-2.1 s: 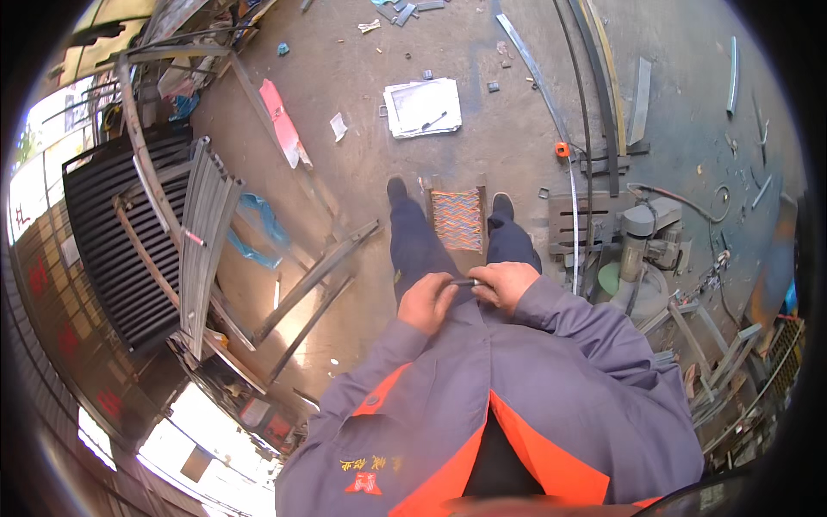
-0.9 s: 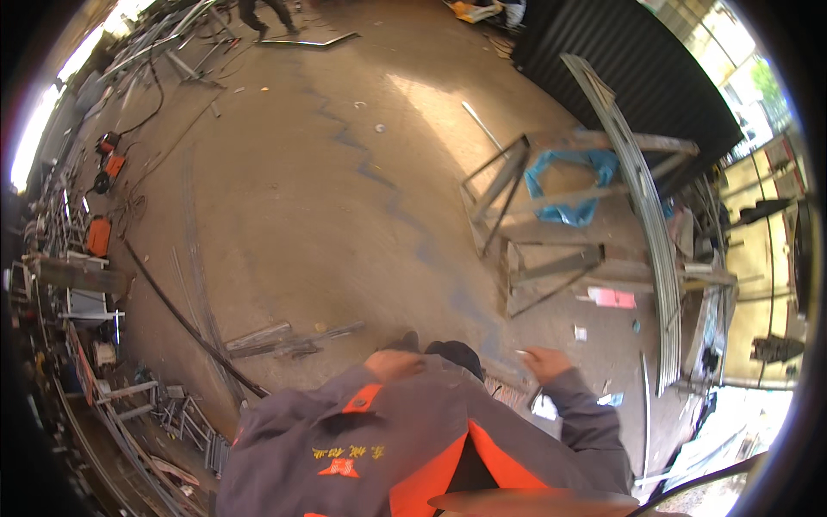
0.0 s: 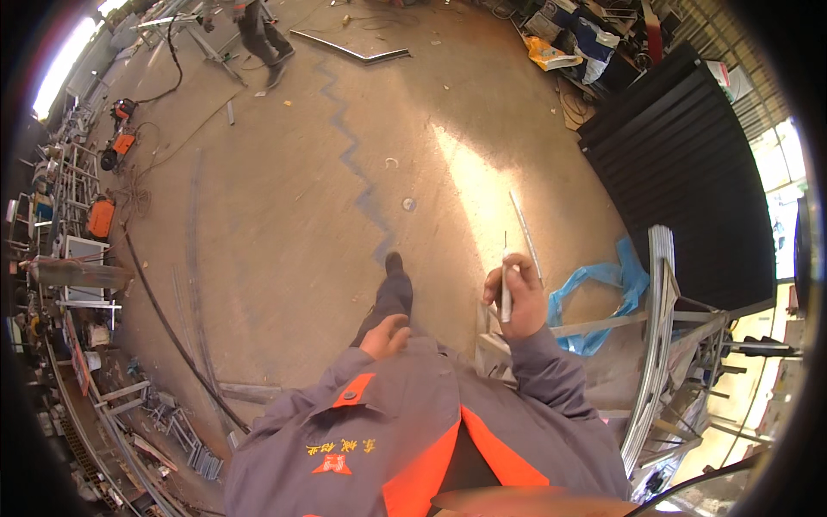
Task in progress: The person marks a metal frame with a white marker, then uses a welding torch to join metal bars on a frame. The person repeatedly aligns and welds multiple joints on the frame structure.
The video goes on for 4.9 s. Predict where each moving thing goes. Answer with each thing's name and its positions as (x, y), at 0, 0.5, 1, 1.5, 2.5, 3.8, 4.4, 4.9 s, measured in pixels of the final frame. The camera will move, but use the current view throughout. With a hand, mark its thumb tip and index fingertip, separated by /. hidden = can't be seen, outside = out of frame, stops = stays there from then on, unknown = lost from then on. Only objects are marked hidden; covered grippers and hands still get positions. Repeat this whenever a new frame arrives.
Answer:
white marker pen: (505, 290) (413, 15) outside outside outside outside outside outside
left hand: (404, 330)/(402, 321) (369, 102)/(374, 102) outside outside outside outside stops
right hand: (508, 272)/(501, 259) (421, 8)/(410, 3) outside outside outside outside outside outside

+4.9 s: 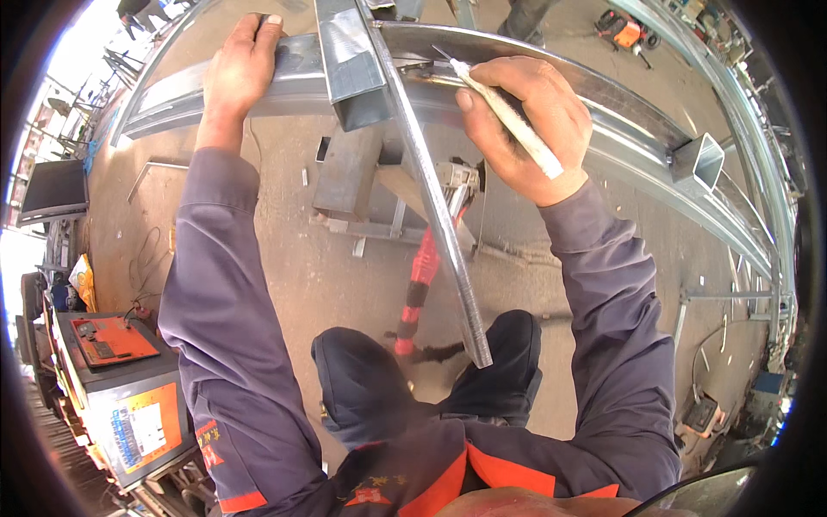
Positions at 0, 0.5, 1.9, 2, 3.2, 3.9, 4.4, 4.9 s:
white marker pen: (507, 118) (478, 109) (479, 112) (481, 112) (490, 116) (512, 122) (508, 122) (504, 119)
right hand: (471, 95)/(480, 72) (446, 83)/(455, 70) (448, 85)/(454, 73) (449, 85)/(455, 73) (459, 84)/(463, 78) (470, 88)/(481, 82) (480, 88)/(484, 82) (472, 88)/(480, 80)

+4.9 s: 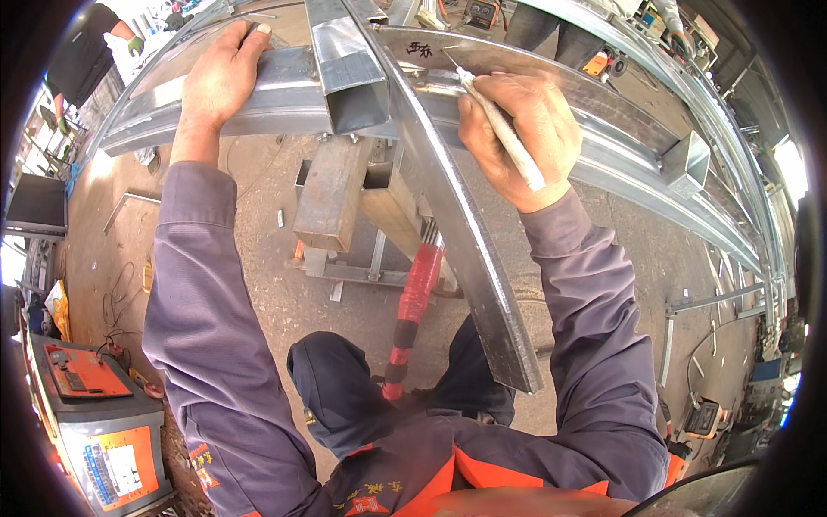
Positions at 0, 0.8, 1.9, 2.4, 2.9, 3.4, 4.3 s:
white marker pen: (501, 128) (503, 132) (519, 134) (510, 133) (522, 136) (523, 138) (533, 141)
right hand: (467, 98)/(478, 86) (467, 99)/(480, 90) (478, 101)/(492, 87) (475, 102)/(487, 91) (483, 103)/(499, 92) (483, 103)/(501, 92) (492, 103)/(510, 91)

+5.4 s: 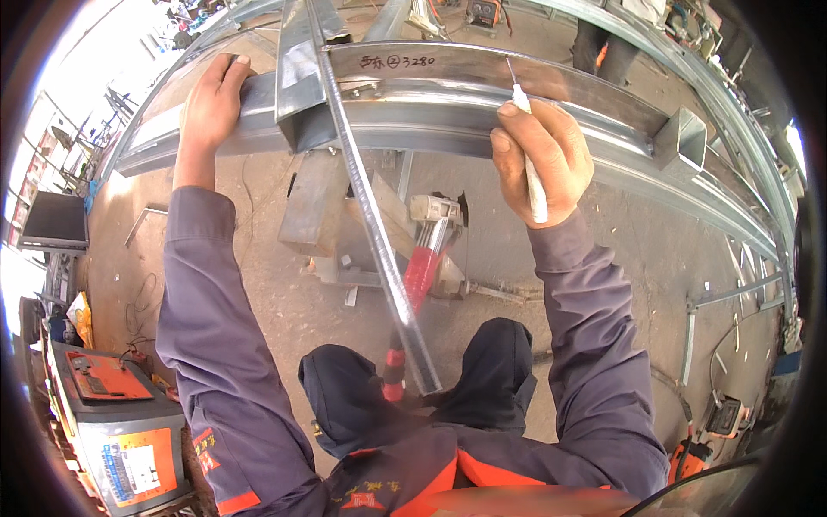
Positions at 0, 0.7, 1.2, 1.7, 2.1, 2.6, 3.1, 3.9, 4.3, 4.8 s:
white marker pen: (530, 153) (576, 204) hidden hidden hidden hidden hidden hidden hidden hidden
black marker cap: (234, 58) (247, 85) outside hidden hidden hidden hidden hidden hidden hidden
left hand: (243, 58)/(242, 71) (243, 76)/(246, 90) unknown
right hand: (488, 136)/(498, 110) (524, 213)/(533, 147) unknown

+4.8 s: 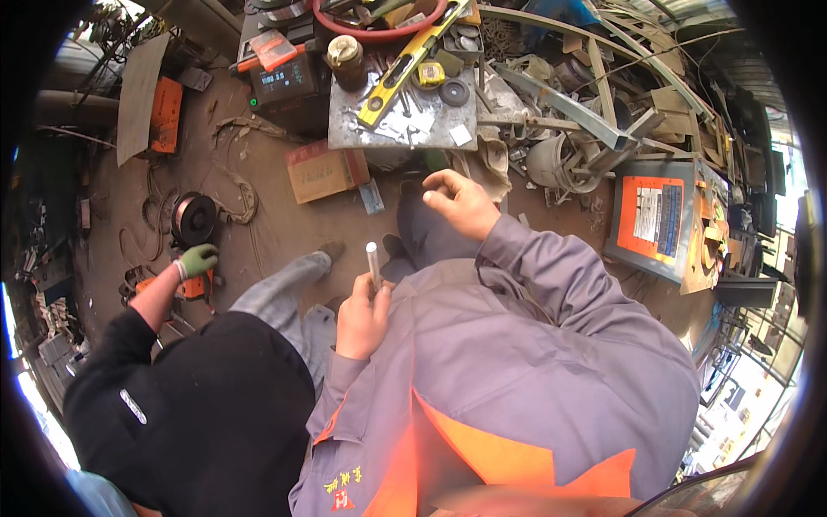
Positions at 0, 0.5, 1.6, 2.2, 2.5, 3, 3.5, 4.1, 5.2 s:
white marker pen: (375, 268) (357, 194) (367, 147) (348, 77) (309, 73) (229, 167) hidden hidden (241, 187)
small cardboard box of chalk sticks: hidden hidden hidden (440, 45) (373, 68) (279, 149) (257, 211) (259, 217) (284, 186)
left hand: (385, 290)/(379, 280) (370, 213)/(367, 211) (381, 156)/(376, 157) (366, 71)/(385, 76) (313, 83)/(352, 67) (244, 194)/(258, 135) (232, 225)/(231, 182) (234, 219)/(229, 182) (244, 226)/(286, 150)
right hand: (426, 197)/(427, 186) (438, 75)/(439, 73) (433, 3)/outside (463, 36)/(459, 38) (401, 65)/(397, 66) (322, 170)/(297, 119) (312, 228)/(263, 228) (312, 246)/(270, 247) (270, 185)/(237, 150)

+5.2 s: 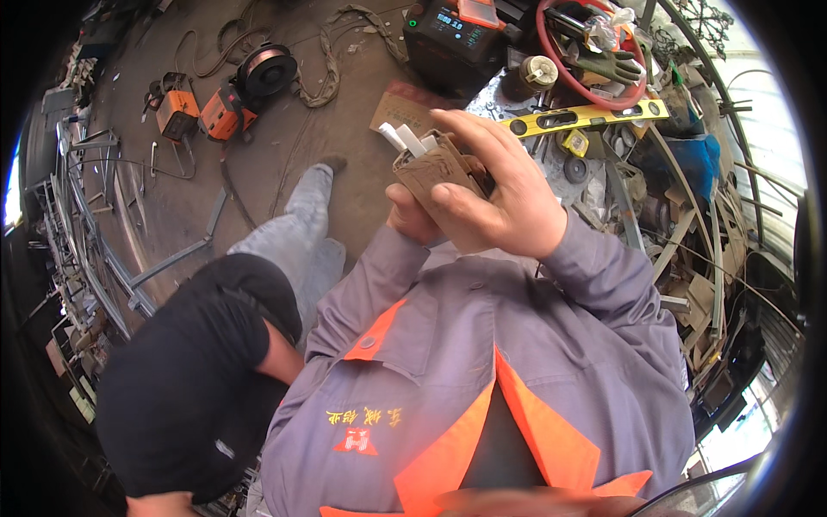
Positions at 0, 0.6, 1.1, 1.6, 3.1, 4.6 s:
white marker pen: (393, 138) (442, 130) (438, 127) (467, 133) (459, 159) (316, 288)
small cardboard box of chalk sticks: (448, 191) (487, 201) (488, 173) (506, 181) hidden hidden
left hand: (382, 191)/(452, 134) (423, 172)/(491, 141) (432, 161)/(491, 127) (470, 162)/(501, 144) (472, 163)/(484, 170) (320, 308)/(333, 298)
right hand: (448, 192)/(442, 127) (480, 182)/(464, 134) (514, 183)/(519, 149) (527, 198)/(515, 174) (604, 90)/(609, 94) (317, 298)/(318, 292)

